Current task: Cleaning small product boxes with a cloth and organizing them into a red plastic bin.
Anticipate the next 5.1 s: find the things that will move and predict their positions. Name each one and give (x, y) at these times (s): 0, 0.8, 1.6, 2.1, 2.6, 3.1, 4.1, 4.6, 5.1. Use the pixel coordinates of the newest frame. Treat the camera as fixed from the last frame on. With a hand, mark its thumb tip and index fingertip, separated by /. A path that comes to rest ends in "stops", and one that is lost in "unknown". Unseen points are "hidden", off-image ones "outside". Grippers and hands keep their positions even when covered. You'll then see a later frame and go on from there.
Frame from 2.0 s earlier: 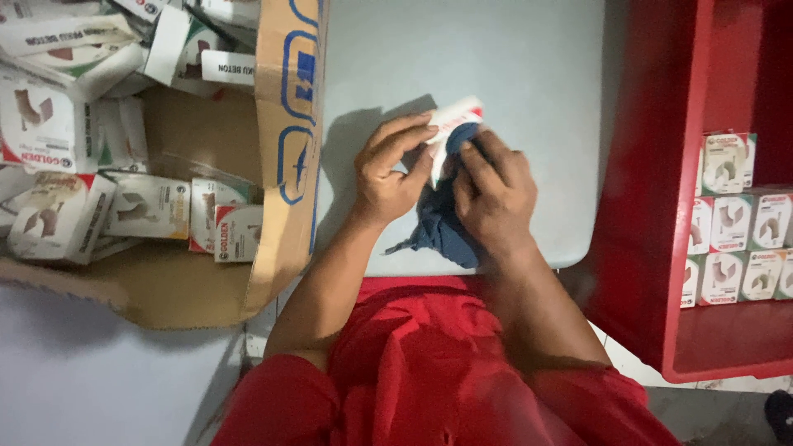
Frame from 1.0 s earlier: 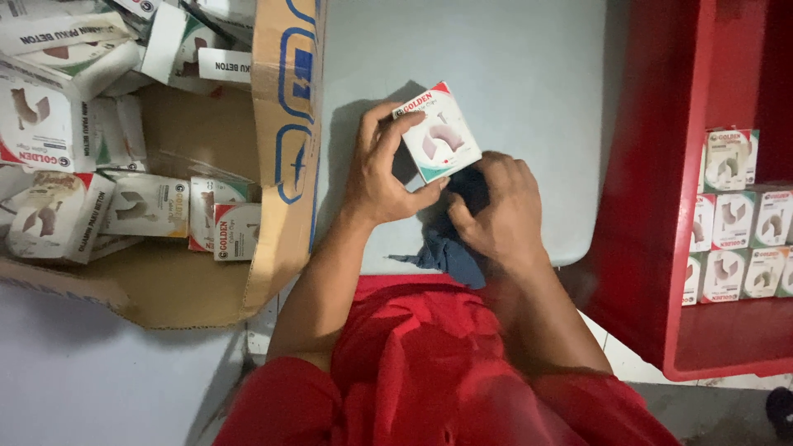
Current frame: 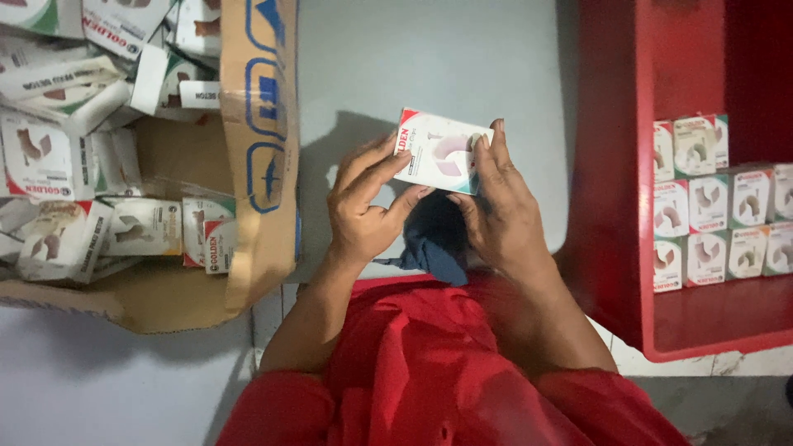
white Golden cable clips box with pink clip picture: (442, 152) (718, 209) outside outside outside outside outside outside (778, 123)
left hand: (425, 188)/(407, 154) (662, 234)/(683, 196) outside outside outside (774, 116)/(790, 105) (776, 105)/outside (777, 95)/outside (764, 103)/(787, 99)
right hand: (452, 191)/(477, 137) (693, 250)/(768, 219) outside outside outside (775, 161)/(791, 140) (768, 137)/outside (782, 150)/outside (757, 153)/(781, 137)

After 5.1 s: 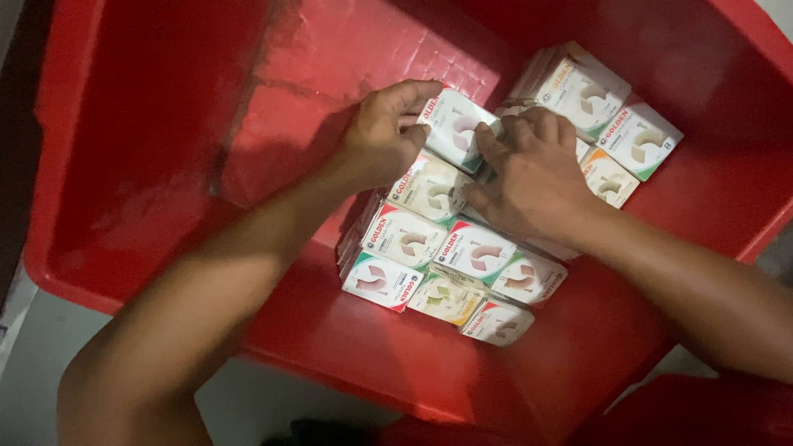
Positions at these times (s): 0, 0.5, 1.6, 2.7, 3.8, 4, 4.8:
left hand: (424, 125)/(444, 88) (433, 138)/(451, 101) (442, 176)/(448, 147) (442, 186)/(442, 160) (451, 195)/(462, 154) (454, 195)/(466, 153) (454, 195)/(458, 160)
right hand: (465, 194)/(480, 129) (480, 171)/(473, 115) (484, 164)/(480, 144) (484, 196)/(481, 162) (491, 212)/(481, 163) stops

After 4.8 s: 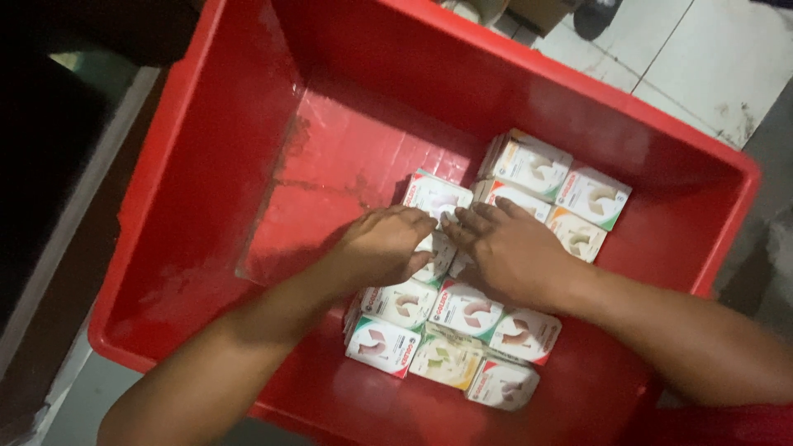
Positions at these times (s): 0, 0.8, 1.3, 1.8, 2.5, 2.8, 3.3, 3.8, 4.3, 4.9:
left hand: (429, 257)/(431, 229) (425, 252)/(428, 227) (417, 321)/(418, 278) outside outside outside outside outside outside outside
right hand: (460, 269)/(450, 228) (455, 268)/(446, 226) (473, 336)/(448, 277) outside outside outside outside outside outside outside

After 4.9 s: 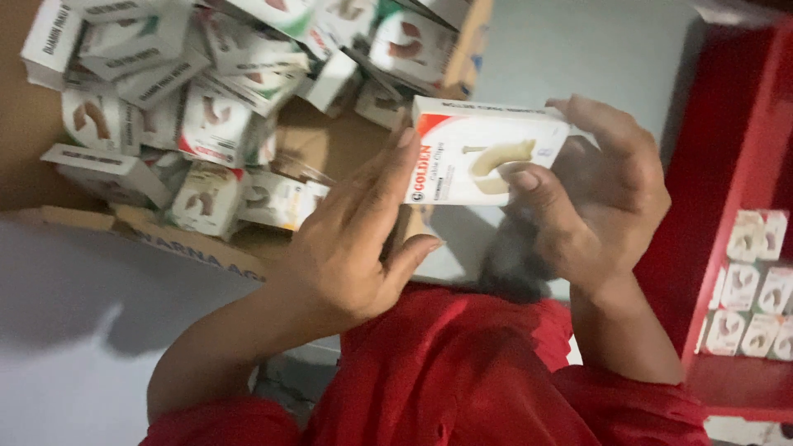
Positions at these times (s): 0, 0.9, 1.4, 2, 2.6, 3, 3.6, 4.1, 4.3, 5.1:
dark blue cloth: (518, 258) (518, 258) (569, 207) (563, 207) (556, 206) (545, 217) (550, 214) (528, 220) (557, 206) (533, 226)
white Golden cable clips box with beige clip picture: (483, 154) (530, 212) (530, 208) (529, 211) (525, 212) (527, 210) (527, 208) stops
left hand: (436, 247)/(409, 141) (530, 246)/(523, 197) (519, 244)/(528, 182) (519, 245)/(532, 187) (510, 241)/(525, 193) (509, 240)/(525, 192) (509, 237)/(522, 182) (512, 244)/(522, 183) (512, 234)/(530, 186) (501, 236)/(519, 177)
right hand: (521, 171)/(574, 113) (554, 272)/(612, 214) (572, 224)/(595, 202) (566, 219)/(583, 216) (557, 223)/(566, 200) (537, 238)/(544, 212) (544, 230)/(554, 206) (514, 246)/(526, 215) (539, 222)/(565, 194) (488, 251)/(508, 205)

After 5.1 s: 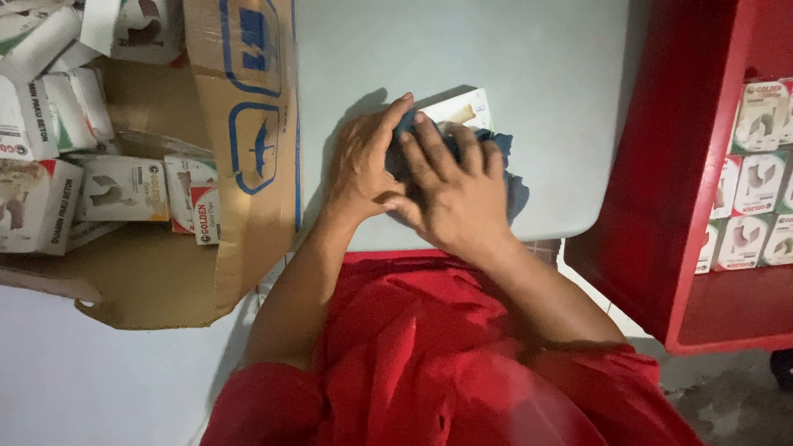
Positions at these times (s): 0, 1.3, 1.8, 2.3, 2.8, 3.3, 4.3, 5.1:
dark blue cloth: (461, 159) (478, 159) (486, 156) (477, 150) (449, 154) (440, 151) (458, 167) (466, 156)
left hand: (416, 179)/(409, 94) (432, 173)/(426, 125) (430, 170)/(429, 131) (427, 167)/(426, 132) (411, 176)/(390, 99) (411, 183)/(394, 103) (416, 168)/(419, 119) (424, 182)/(422, 132)
right hand: (384, 204)/(403, 137) (454, 166)/(451, 135) (477, 149)/(482, 123) (457, 147)/(466, 111) (401, 194)/(402, 144) (390, 187)/(400, 132) (404, 212)/(416, 152) (456, 157)/(460, 129)

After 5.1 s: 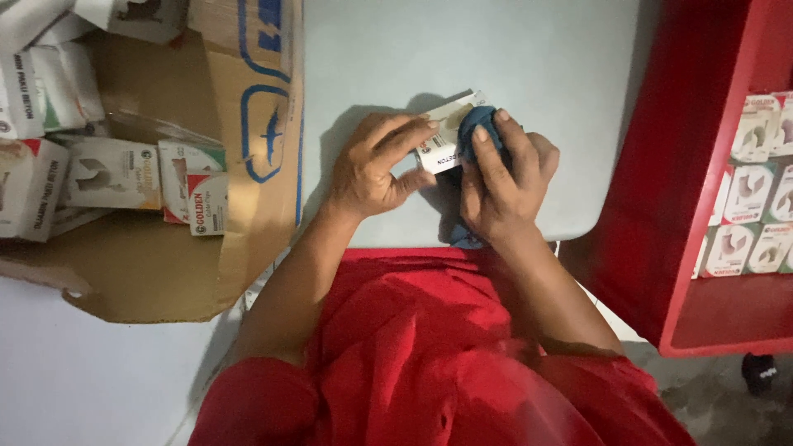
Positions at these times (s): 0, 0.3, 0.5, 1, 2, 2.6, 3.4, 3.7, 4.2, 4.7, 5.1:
dark blue cloth: (478, 155) (448, 147) (456, 156) (454, 164) (442, 172) (478, 153) (471, 160) (458, 157) (457, 144) (462, 159) (466, 160)
white Golden cable clips box with beige clip picture: (454, 131) (464, 123) (458, 123) (460, 125) (461, 125) (445, 117) (448, 118) (448, 114) (452, 114) stops
left hand: (437, 180)/(436, 128) (432, 195)/(424, 130) (429, 161)/(426, 122) (428, 156)/(424, 119) (430, 154)/(424, 126) (429, 146)/(422, 98) (417, 163)/(421, 100) (431, 163)/(412, 92) (414, 153)/(399, 88) (414, 167)/(411, 97) (427, 166)/(432, 105)
right hand: (468, 156)/(475, 128) (420, 192)/(428, 144) (451, 169)/(452, 129) (455, 170)/(455, 133) (447, 173)/(431, 154) (455, 156)/(472, 104) (435, 140)/(473, 79) (412, 174)/(435, 113) (389, 203)/(406, 123) (404, 200)/(411, 140) (427, 147)/(471, 82)

